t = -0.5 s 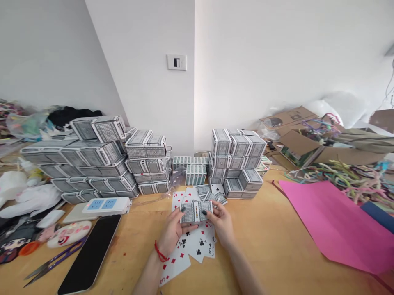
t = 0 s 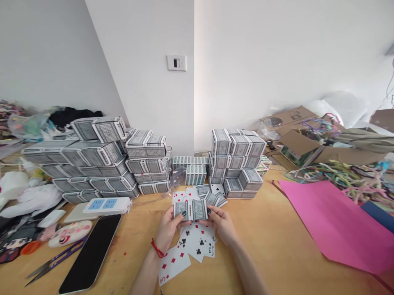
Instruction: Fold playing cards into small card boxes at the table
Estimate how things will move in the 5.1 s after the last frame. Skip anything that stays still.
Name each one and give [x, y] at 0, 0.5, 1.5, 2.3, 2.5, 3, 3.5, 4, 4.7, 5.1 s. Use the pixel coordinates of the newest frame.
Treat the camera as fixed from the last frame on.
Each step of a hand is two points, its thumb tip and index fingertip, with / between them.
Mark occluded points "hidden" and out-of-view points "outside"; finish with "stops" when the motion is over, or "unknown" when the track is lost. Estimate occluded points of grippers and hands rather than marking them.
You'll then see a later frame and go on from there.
folded playing-card box assembly: [190, 211] [191, 213] [192, 213] [193, 215] [190, 215] [189, 217] [186, 208] [178, 200] [179, 200] [181, 203]
diamonds playing card: [190, 194] [190, 194] [190, 194] [190, 194] [190, 194] [190, 194] [190, 194] [194, 213] [194, 207] [210, 205]
left hand: [186, 213]/[185, 206] [189, 217]/[186, 208] [188, 215]/[185, 214] [185, 226]/[190, 205] [182, 229]/[182, 198] [184, 209]/[185, 205] [185, 209]/[175, 199] [179, 206]/[173, 199] [180, 207]/[174, 199] [182, 207]/[178, 201]
right hand: [209, 210]/[202, 204] [206, 215]/[201, 207] [205, 213]/[200, 203] [200, 220]/[200, 202] [197, 226]/[197, 206] [194, 229]/[195, 211] [199, 218]/[208, 197] [194, 236]/[198, 208] [203, 221]/[202, 223] [211, 206]/[211, 206]

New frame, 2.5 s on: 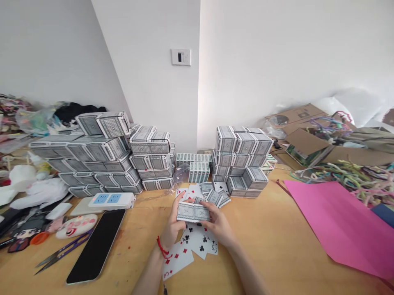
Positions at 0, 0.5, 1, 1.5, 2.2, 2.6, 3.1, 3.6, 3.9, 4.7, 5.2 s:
folded playing-card box assembly: [193, 212] [192, 214] [190, 205] [182, 197] [183, 197] [184, 200] [185, 203] [185, 203] [186, 205] [186, 206] [189, 209]
diamonds playing card: [193, 192] [193, 192] [193, 192] [198, 210] [198, 205] [214, 203] [212, 204] [211, 207] [211, 212] [209, 213] [208, 218]
left hand: [186, 226]/[186, 195] [188, 206]/[188, 202] [188, 206]/[179, 195] [182, 203]/[176, 195] [183, 204]/[177, 196] [185, 204]/[181, 198] [187, 207]/[183, 200] [185, 207]/[182, 199] [187, 208]/[183, 201] [184, 208]/[181, 202] [186, 210]/[184, 206]
right hand: [200, 223]/[200, 203] [197, 226]/[198, 208] [202, 216]/[212, 195] [197, 233]/[202, 205] [206, 219]/[205, 220] [215, 204]/[215, 204] [213, 205]/[213, 208] [210, 208]/[211, 212] [210, 211]/[211, 218] [214, 216]/[213, 221] [213, 219]/[212, 223]

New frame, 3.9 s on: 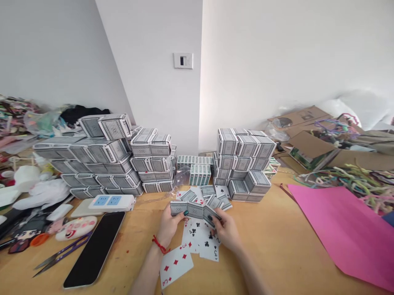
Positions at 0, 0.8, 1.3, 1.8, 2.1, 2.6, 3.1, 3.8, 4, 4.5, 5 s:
left hand: [187, 211]/[183, 204] [184, 211]/[182, 206] [186, 214]/[185, 209] [187, 214]/[185, 208] [189, 215]/[187, 209] [187, 208]/[182, 199] [191, 210]/[191, 209] [191, 208]/[190, 208] [190, 209]/[189, 209] [192, 211]/[191, 212] [191, 210]/[190, 207]
right hand: [210, 216]/[211, 222] [214, 221]/[214, 226] [214, 223]/[213, 228] [212, 215]/[215, 220] [212, 217]/[215, 222] [208, 214]/[208, 216] [209, 212]/[212, 217] [210, 211]/[209, 210] [213, 209]/[212, 215] [213, 210]/[213, 219] [211, 214]/[212, 202]

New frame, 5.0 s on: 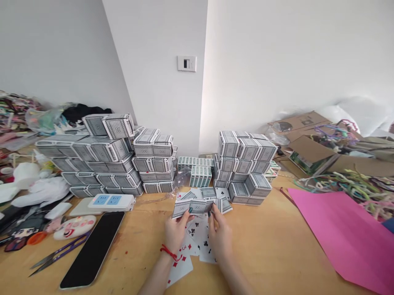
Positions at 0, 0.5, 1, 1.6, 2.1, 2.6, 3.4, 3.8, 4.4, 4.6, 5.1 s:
folded playing-card box assembly: [192, 207] [195, 213] [197, 215] [189, 209] [182, 209] [184, 207] [188, 210] [189, 211] [188, 210] [189, 209] [192, 210]
folded grey-backed playing card: [214, 203] [214, 203] [214, 203] [214, 203] [214, 206] [220, 208] [206, 213] [203, 215] [203, 215] [202, 216] [201, 218]
left hand: [191, 211]/[191, 209] [196, 216]/[197, 215] [198, 217]/[199, 219] [193, 210]/[192, 204] [177, 206]/[185, 200] [180, 206]/[183, 198] [185, 205]/[188, 198] [188, 206]/[191, 200] [187, 205]/[190, 200] [188, 206]/[191, 198] [191, 207]/[191, 197]
right hand: [212, 216]/[213, 204] [211, 215]/[206, 215] [212, 214]/[213, 223] [202, 224]/[197, 214] [214, 215]/[220, 198] [217, 213]/[224, 205] [213, 214]/[216, 213] [210, 216]/[212, 213] [211, 215]/[213, 214] [209, 217]/[212, 215] [210, 216]/[210, 212]

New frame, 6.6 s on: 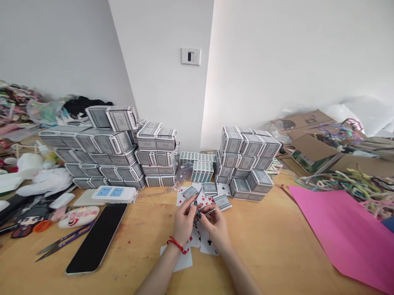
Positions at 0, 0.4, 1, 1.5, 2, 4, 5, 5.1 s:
left hand: [196, 205]/[197, 196] [197, 206]/[198, 197] [196, 206]/[197, 197] [196, 207]/[200, 198] [195, 207]/[198, 198] [186, 204]/[194, 192] [209, 224]/[186, 189] [210, 226]/[186, 189]
right hand: [201, 214]/[204, 213] [200, 215]/[204, 212] [199, 215]/[203, 212] [200, 214]/[204, 212] [200, 215]/[204, 210] [196, 218]/[197, 201] [211, 213]/[203, 206] [211, 214]/[203, 207]

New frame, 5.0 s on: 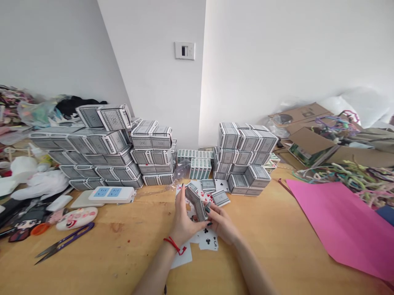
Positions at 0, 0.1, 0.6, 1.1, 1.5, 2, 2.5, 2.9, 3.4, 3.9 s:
folded playing-card box assembly: [196, 202] [196, 202] [196, 206] [196, 195] [191, 193] [180, 191] [179, 190] [182, 190] [185, 189] [184, 188]
clubs playing card: hidden hidden hidden hidden [195, 219] [195, 219] [202, 213] [214, 197] stops
left hand: [207, 220]/[183, 186] [208, 222]/[184, 187] [206, 219]/[188, 188] [204, 213]/[195, 190] [196, 204]/[187, 187] [176, 196]/[178, 190] [176, 194]/[177, 188] [179, 197]/[181, 189] [177, 195]/[183, 189] [182, 198]/[185, 189]
right hand: [209, 209]/[201, 203] [208, 210]/[201, 203] [203, 218]/[198, 209] [210, 208]/[207, 196] [219, 198]/[211, 195] [196, 234]/[200, 213] [201, 216]/[208, 217] [216, 202]/[216, 198] [223, 198]/[221, 200] [218, 203]/[220, 191]

